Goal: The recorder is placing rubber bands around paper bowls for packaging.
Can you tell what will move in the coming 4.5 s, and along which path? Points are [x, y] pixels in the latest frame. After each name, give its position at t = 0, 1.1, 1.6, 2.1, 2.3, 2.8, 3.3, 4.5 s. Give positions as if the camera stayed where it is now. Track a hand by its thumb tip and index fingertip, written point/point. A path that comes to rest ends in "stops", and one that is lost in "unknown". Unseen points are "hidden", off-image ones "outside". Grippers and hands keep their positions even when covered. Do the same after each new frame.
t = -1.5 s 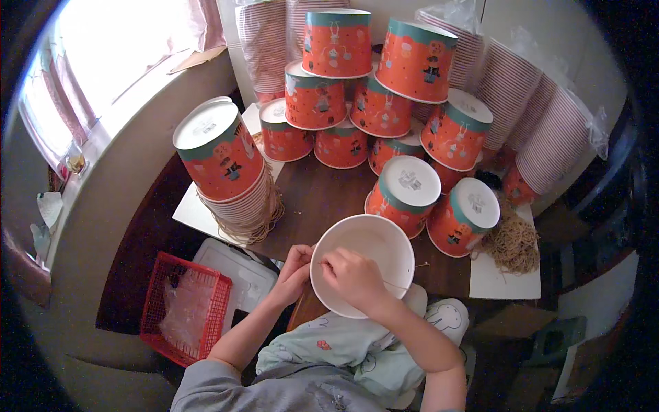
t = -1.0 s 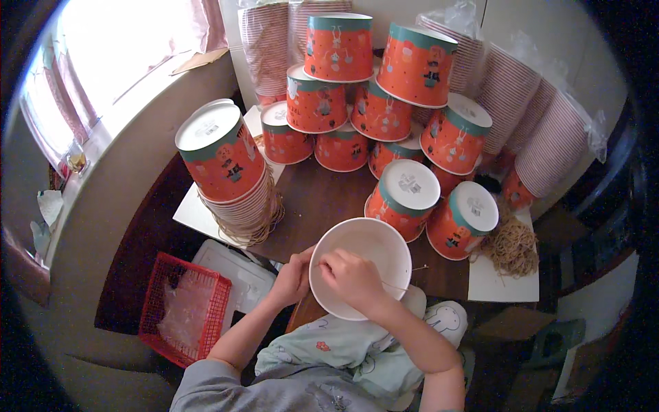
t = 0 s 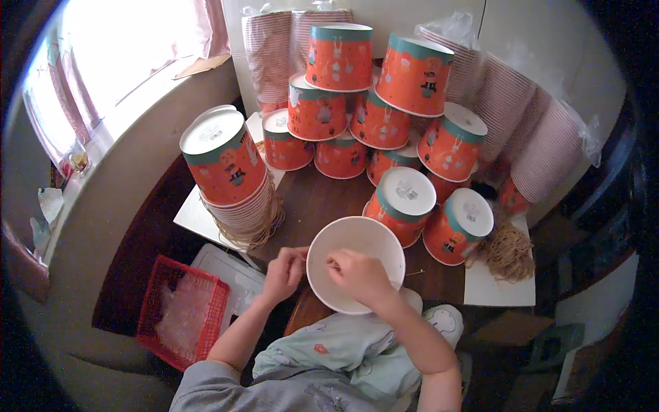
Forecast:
orange paper bucket with white interior: [355, 265] [373, 252] [373, 253] [373, 251] stops
piece of tan twine: [332, 264] [311, 250] [349, 237] [355, 240] [354, 241] [350, 247] [334, 243] [329, 250]
left hand: [297, 257]/[299, 255] [269, 213]/[271, 216] [327, 220]/[338, 216] [349, 249]/[349, 250] [349, 244]/[349, 248] [338, 240]/[335, 242] [332, 251]/[328, 246] [324, 266]/[320, 253]
right hand: [331, 266]/[333, 262] [369, 293]/[372, 285] [365, 241]/[361, 237] [362, 226]/[357, 221] [364, 234]/[367, 227] [360, 249]/[363, 249] [335, 256]/[339, 233] [332, 249]/[336, 241]

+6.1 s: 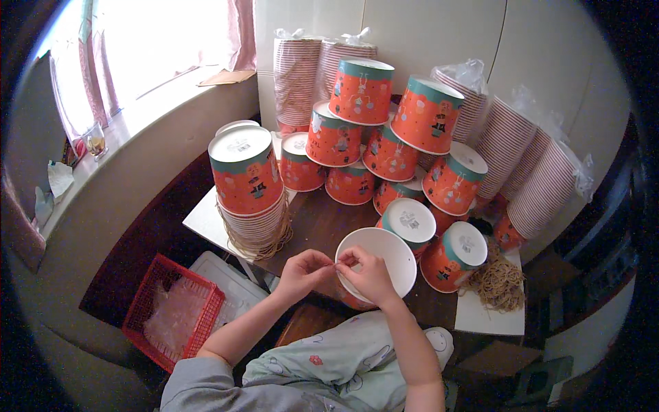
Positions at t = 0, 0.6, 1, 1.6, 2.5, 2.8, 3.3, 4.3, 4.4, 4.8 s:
right hand: [338, 265]/[343, 258] [337, 272]/[340, 263] [340, 268]/[340, 262] [345, 263]/[346, 258] stops

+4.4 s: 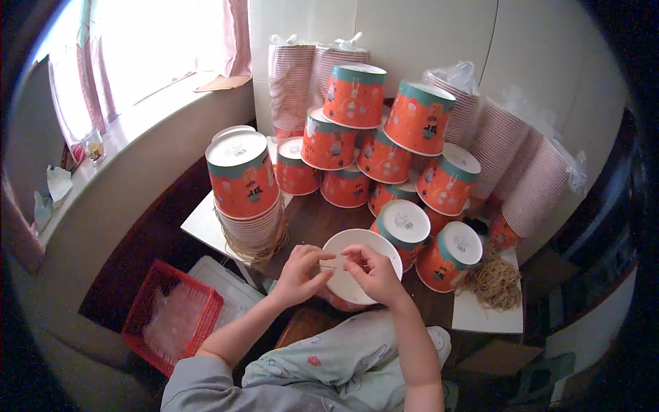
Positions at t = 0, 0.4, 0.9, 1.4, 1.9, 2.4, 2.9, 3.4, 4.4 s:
orange paper bucket with white interior: [360, 270] [361, 270] [361, 269] [353, 270] [350, 271] [347, 270] [345, 270] [347, 274] [368, 273]
piece of tan twine: [337, 268] [339, 272] [325, 268] [359, 248] [377, 273] [377, 279] [379, 279] [417, 260] [364, 253]
left hand: [331, 270]/[331, 261] [329, 273]/[329, 267] [317, 271]/[315, 266] [313, 269]/[313, 269] [307, 273]/[306, 274] [304, 267]/[302, 265] [298, 251]/[295, 246] [347, 238]/[352, 231] [348, 265]/[357, 260]
right hand: [346, 263]/[345, 256] [343, 264]/[348, 253] [331, 262]/[337, 252] [373, 234]/[380, 226] [390, 231]/[398, 223] [385, 233]/[390, 227] [398, 235]/[398, 229] [498, 257]/[495, 248] [378, 246]/[372, 248]

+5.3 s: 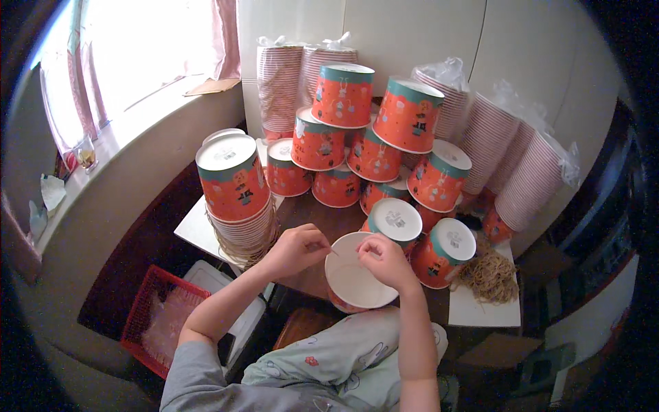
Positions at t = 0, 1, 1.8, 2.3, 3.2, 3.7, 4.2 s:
piece of tan twine: [344, 257] [360, 259] [333, 255] [336, 249] [342, 254] [332, 272] [328, 280]
left hand: [326, 252]/[325, 249] [343, 274]/[346, 280] [326, 261]/[325, 254] [335, 254]/[331, 255] [329, 245]/[329, 242] [325, 283]/[322, 266] [322, 290]/[319, 271]
right hand: [361, 253]/[364, 254] [370, 243]/[369, 249] [336, 257]/[336, 253] [339, 250]/[339, 249] [340, 252]/[342, 250] [333, 271]/[337, 270] [328, 280]/[334, 279]

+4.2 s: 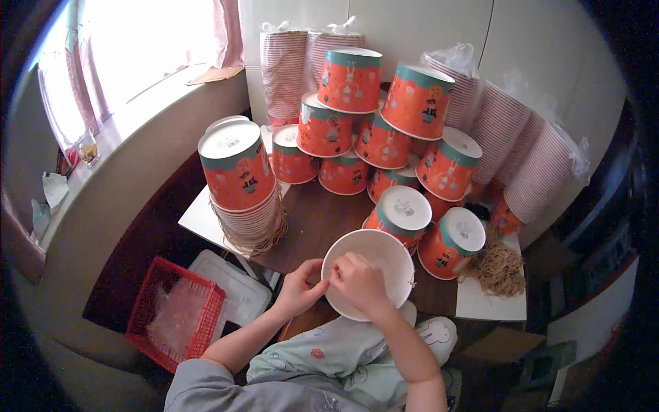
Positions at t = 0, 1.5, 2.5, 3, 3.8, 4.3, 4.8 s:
left hand: [328, 281]/[325, 261] [328, 283]/[324, 262] [324, 267]/[323, 258] [322, 269]/[324, 261] [321, 271]/[318, 266] [318, 266]/[322, 257] [317, 267]/[321, 261]

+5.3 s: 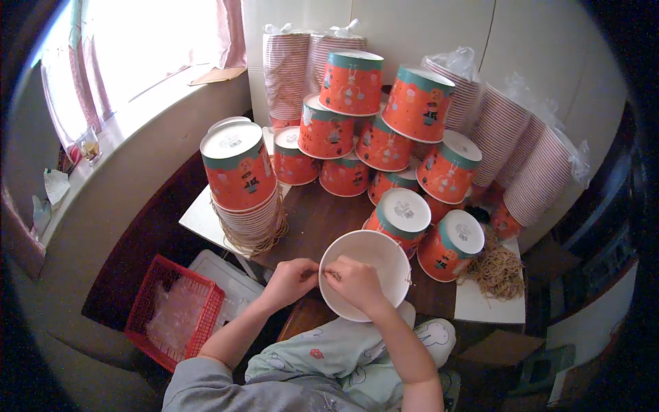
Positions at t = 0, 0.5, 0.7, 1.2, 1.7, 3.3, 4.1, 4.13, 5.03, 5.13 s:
orange paper bucket with white interior: [364, 276] [358, 266] stops
piece of tan twine: [322, 271] [329, 273] [328, 271] [340, 262] [336, 254] [325, 266] stops
left hand: [316, 275]/[317, 269] [305, 256]/[308, 260] [305, 242]/[305, 244] [333, 271]/[335, 268] [332, 263]/[334, 267] [321, 271]/[315, 259] [313, 285]/[311, 276] [312, 283]/[310, 275] [313, 274]/[311, 265] [313, 274]/[311, 267]
right hand: [327, 273]/[330, 271] [338, 266]/[339, 261] [342, 265]/[341, 255] [349, 262]/[343, 259] [338, 267]/[338, 260] [322, 274]/[326, 257] [325, 269]/[333, 259] stops

